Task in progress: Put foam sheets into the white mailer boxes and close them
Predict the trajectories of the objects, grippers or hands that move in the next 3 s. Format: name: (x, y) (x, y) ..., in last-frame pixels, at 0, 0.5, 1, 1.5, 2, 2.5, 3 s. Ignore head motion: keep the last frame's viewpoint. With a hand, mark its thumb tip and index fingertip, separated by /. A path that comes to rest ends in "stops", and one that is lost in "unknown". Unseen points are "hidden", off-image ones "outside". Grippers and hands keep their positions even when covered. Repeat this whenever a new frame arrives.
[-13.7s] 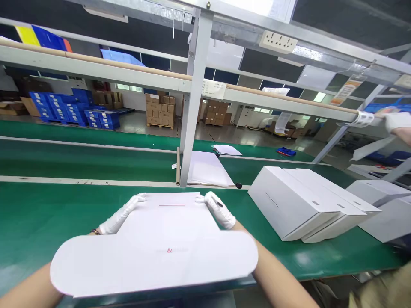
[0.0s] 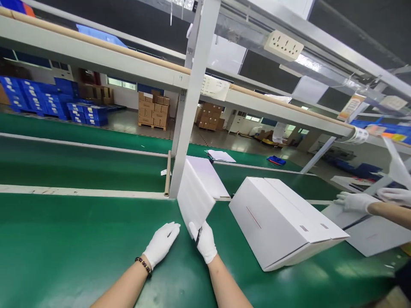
left hand: (176, 229)/(181, 227) (182, 244)/(189, 236) (184, 246)/(191, 238) stops
right hand: (191, 221)/(191, 222) (183, 229)/(184, 226) (183, 231)/(182, 229) stops

